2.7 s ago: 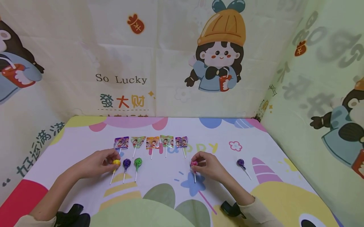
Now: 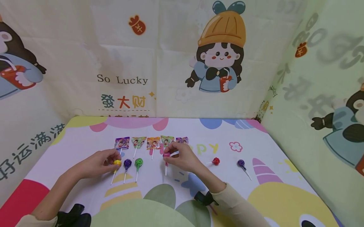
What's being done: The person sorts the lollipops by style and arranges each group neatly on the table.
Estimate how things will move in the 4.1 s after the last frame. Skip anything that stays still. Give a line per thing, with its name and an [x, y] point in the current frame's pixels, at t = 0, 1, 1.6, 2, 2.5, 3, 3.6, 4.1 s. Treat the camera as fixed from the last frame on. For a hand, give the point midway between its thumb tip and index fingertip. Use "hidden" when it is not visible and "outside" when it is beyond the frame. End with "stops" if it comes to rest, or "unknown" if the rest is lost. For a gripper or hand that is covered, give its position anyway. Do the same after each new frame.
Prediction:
pink round lollipop: [166, 158] [152, 161] [149, 164] stops
right hand: [163, 158] [149, 160] [145, 164] [145, 165] [145, 164] [151, 162] [166, 163] [176, 161]

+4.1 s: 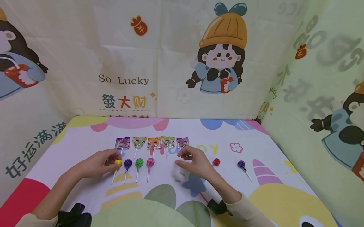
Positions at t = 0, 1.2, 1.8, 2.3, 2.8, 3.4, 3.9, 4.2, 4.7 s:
red round lollipop: [216, 163] [216, 163] [216, 163] [215, 163] [214, 163] [211, 161] [204, 158] [199, 158] [188, 159]
right hand: [177, 161] [208, 157] [215, 159] [215, 163] [214, 164] [212, 163] [204, 159] [199, 159] [187, 159]

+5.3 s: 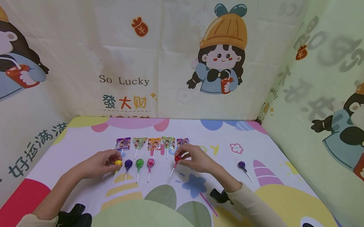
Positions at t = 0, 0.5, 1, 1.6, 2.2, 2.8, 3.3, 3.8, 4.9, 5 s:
red round lollipop: [176, 161] [169, 162] [163, 163] stops
right hand: [176, 162] [167, 163] [161, 164] [159, 165] [159, 165] [164, 163] [172, 164] [180, 164] [199, 163] [201, 163]

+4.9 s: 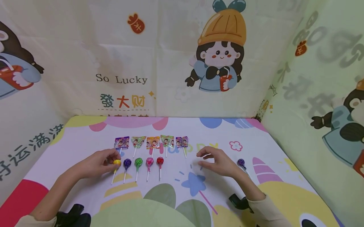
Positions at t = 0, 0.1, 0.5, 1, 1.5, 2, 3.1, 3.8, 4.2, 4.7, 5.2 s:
dark purple round lollipop: [242, 164] [242, 164] [242, 164] [242, 164] [242, 164] [242, 164] [241, 163] [240, 160] [237, 158] [231, 156] [225, 155]
right hand: [198, 162] [200, 162] [206, 162] [215, 161] [225, 160] [234, 159] [239, 163] [238, 161] [234, 159] [229, 158] [222, 156]

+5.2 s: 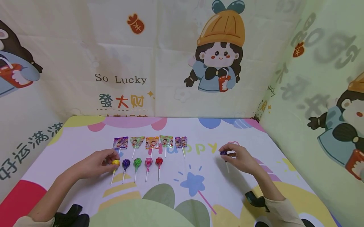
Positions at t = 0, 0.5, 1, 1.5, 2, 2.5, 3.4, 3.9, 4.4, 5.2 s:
dark purple round lollipop: [224, 155] [218, 154] [212, 154] [206, 154] [200, 155] [192, 155] [177, 156] [171, 160] [169, 162] [167, 163]
right hand: [221, 156] [215, 155] [209, 154] [203, 154] [196, 155] [189, 155] [173, 157] [167, 160] [164, 162] [164, 162]

